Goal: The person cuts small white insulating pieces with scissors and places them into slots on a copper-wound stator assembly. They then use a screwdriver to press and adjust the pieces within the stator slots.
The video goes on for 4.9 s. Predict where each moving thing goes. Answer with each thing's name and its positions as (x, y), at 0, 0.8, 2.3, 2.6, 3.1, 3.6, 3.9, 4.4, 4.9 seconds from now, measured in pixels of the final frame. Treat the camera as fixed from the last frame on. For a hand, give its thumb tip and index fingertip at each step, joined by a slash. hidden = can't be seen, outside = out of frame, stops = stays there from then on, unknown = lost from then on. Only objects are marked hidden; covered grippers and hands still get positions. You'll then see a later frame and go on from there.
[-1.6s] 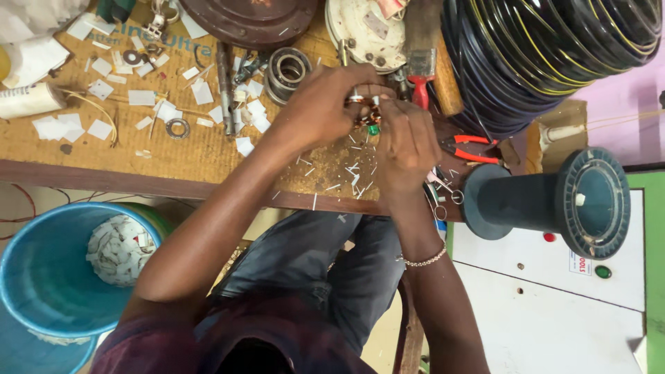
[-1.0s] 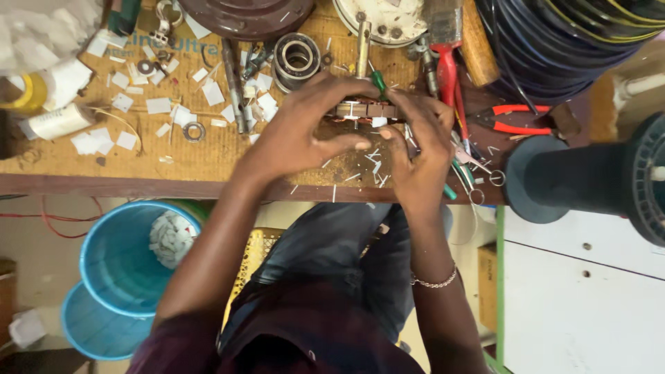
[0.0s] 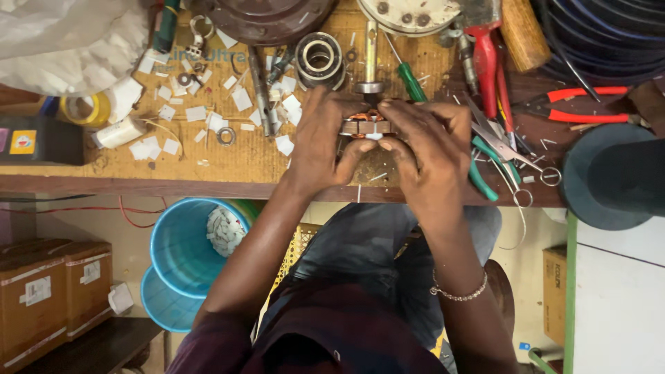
copper-wound stator with shaft: (368, 127) (370, 126) (385, 112) (374, 111) (370, 111) (379, 113) (372, 110) (374, 116) (377, 140)
green-handled screwdriver: (404, 71) (404, 71) (463, 131) (539, 158) (444, 118) (429, 133) (433, 123) (436, 136) (494, 172)
left hand: (379, 141)/(358, 107) (378, 141)/(360, 107) (390, 134)/(394, 88) (388, 129)/(383, 95) (386, 128)/(384, 87) (381, 128)/(394, 90) (375, 124)/(386, 90) (388, 127)/(392, 97) (385, 170)/(396, 124)
right hand: (385, 141)/(385, 102) (386, 139)/(382, 100) (459, 130)/(488, 110) (531, 150)/(659, 146) (436, 117)/(552, 88) (420, 133)/(503, 102) (435, 129)/(509, 106) (431, 144)/(497, 126) (497, 171)/(591, 161)

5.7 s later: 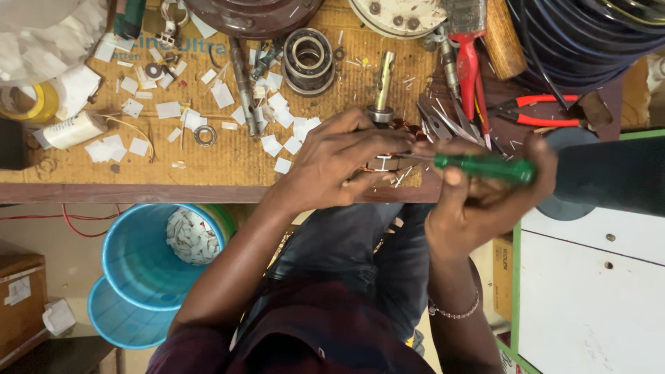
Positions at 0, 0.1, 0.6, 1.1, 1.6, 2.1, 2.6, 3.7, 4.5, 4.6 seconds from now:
copper-wound stator with shaft: (383, 154) (382, 153) (374, 137) (382, 108) (401, 130) (395, 131) (402, 133) (395, 128) (382, 118) (379, 118)
green-handled screwdriver: (462, 163) (458, 151) (462, 125) (513, 141) (508, 135) (475, 142) (506, 149) (524, 135) (438, 100) (438, 100)
left hand: (388, 174)/(399, 146) (392, 174)/(396, 142) (384, 159)/(391, 119) (393, 119)/(401, 79) (398, 138)/(402, 101) (408, 156)/(417, 102) (415, 144)/(431, 106) (398, 149)/(417, 97) (393, 134)/(397, 92) (392, 135)/(396, 92)
right hand: (456, 160)/(536, 143) (455, 147)/(536, 127) (472, 127)/(543, 101) (535, 147)/(572, 124) (508, 133)/(596, 115) (470, 142)/(542, 117) (510, 148)/(592, 138) (507, 135)/(596, 107) (401, 139)/(404, 113) (406, 136)/(405, 114)

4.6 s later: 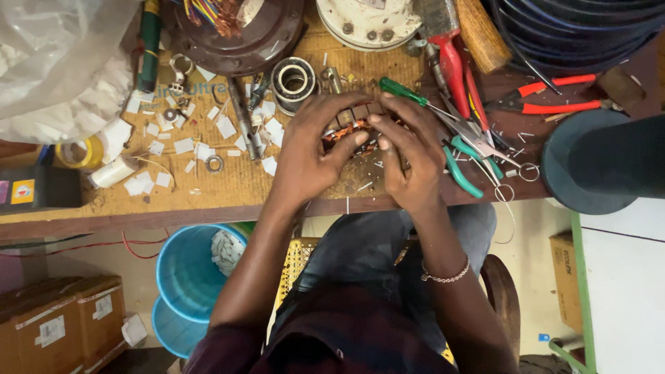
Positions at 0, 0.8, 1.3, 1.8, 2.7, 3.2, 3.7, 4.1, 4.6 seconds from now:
copper-wound stator with shaft: (351, 123) (346, 133) (360, 108) (368, 94) (343, 95) stops
long steel scissors: (482, 146) (482, 146) (482, 146) (482, 146) (471, 132) (474, 175) (477, 215) (453, 214) (456, 216)
left hand: (366, 137)/(362, 96) (366, 142)/(368, 104) (362, 121)/(355, 84) (370, 112)/(371, 67) (238, 157)/(225, 139) (74, 201)/(75, 195) (190, 159)/(183, 152) (216, 141)/(210, 136) (234, 139)/(237, 126)
right hand: (386, 136)/(376, 116) (379, 133)/(378, 135) (508, 179)/(497, 166) (539, 217)/(525, 205) (497, 186)/(506, 171) (464, 223)/(475, 207) (428, 241)/(432, 220) (408, 252)/(409, 231) (409, 252)/(411, 231)

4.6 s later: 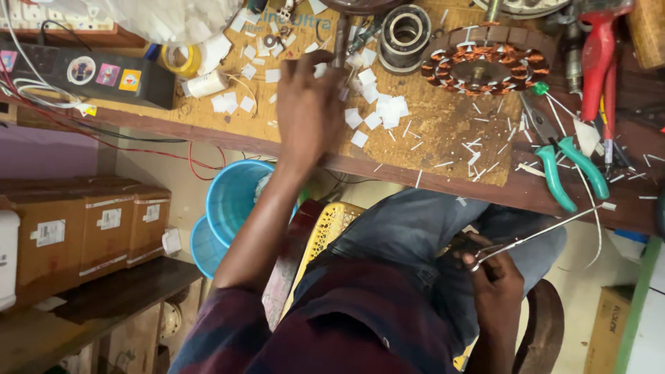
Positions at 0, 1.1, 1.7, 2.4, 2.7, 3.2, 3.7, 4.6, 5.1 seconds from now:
long steel scissors: (535, 235) (525, 230) (545, 249) (586, 265) (604, 262) (603, 258) (603, 269) (631, 289) (618, 323)
left hand: (337, 85)/(345, 72) (187, 179)/(200, 188) (242, 180)/(240, 175) (215, 55)/(220, 41) (229, 56)/(240, 41) (232, 62)/(240, 44) (178, 183)/(175, 179) (183, 160)/(177, 149) (226, 56)/(233, 44)
right hand: (465, 255)/(473, 235) (459, 255)/(466, 236) (475, 265)/(486, 247) (509, 269)/(520, 259) (524, 264)/(537, 253) (524, 266)/(534, 255) (546, 270)/(555, 257) (564, 282)/(573, 268) (578, 301)/(585, 286)

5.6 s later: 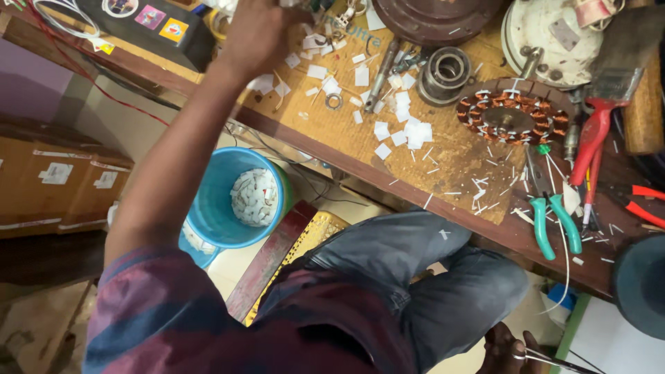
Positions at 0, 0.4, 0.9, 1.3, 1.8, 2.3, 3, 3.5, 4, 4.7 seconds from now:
long steel scissors: (561, 364) (548, 358) (539, 368) (579, 343) (557, 298) (543, 256) (539, 252) (545, 274) (524, 251) (515, 252)
small white insulating piece: hidden (299, 25) (296, 14) (391, 130) (458, 250) (454, 238) (456, 242) (447, 230) (447, 200) (451, 210)
left hand: (293, 28)/(310, 18) (287, 26)/(310, 22) outside (400, 136)/(390, 105) (459, 243)/(459, 237) (453, 238)/(450, 219) (450, 243)/(453, 234) (449, 241)/(450, 232) (451, 210)/(446, 206) (443, 203)/(451, 199)
right hand: (523, 343)/(528, 334) (524, 340)/(531, 332) (521, 335)/(529, 331) (507, 314)/(526, 303) (459, 256)/(476, 255) (452, 252)/(463, 244) (454, 250)/(463, 248) (446, 242)/(463, 244) (438, 245)/(448, 239) (433, 257)/(441, 247)

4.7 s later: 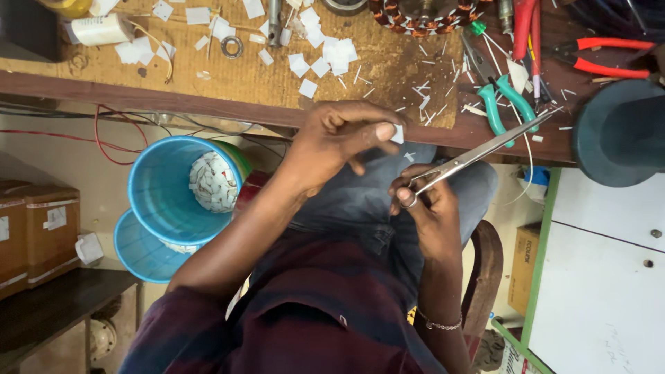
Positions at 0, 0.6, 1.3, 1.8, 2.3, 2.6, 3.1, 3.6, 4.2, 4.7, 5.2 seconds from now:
long steel scissors: (478, 154) (539, 193) (484, 167) (523, 115) (465, 121) (461, 130) (505, 141) (544, 207) (550, 213) (545, 203) (521, 232)
small white insulating piece: (397, 134) (411, 157) (386, 166) (399, 133) hidden hidden hidden hidden hidden hidden hidden
left hand: (385, 129)/(395, 121) (409, 155)/(408, 152) (395, 157)/(401, 146) (342, 118)/(377, 125) (153, 97)/(155, 86) (107, 249)/(93, 255) (73, 228)/(75, 232) outside (53, 27)/(57, 22) (218, 195)/(214, 186) (223, 167)/(202, 148)
right hand: (398, 189)/(405, 175) (429, 169)/(454, 157) (396, 165)/(415, 164) (410, 135)/(429, 128) (377, 142)/(402, 129) (379, 152)/(397, 141) (422, 159)/(439, 152) (473, 200)/(488, 197) (490, 204)/(497, 206) (489, 203)/(501, 202) (453, 233)/(457, 220)

